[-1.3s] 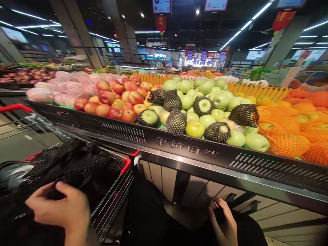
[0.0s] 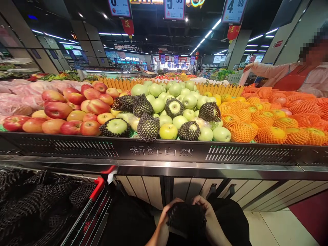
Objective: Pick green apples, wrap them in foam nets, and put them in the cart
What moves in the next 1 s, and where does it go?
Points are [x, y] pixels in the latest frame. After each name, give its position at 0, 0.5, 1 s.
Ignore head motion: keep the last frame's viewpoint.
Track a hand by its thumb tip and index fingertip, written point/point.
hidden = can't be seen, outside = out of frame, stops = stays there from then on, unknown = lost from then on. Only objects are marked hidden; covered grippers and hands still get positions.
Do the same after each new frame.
black foam net: [186, 219] [188, 219] [194, 210]
left hand: [175, 207]/[184, 207] [182, 203]/[181, 207] [176, 135]/[165, 124]
right hand: [189, 213]/[194, 209] [190, 229]/[187, 216] [196, 211]/[192, 208]

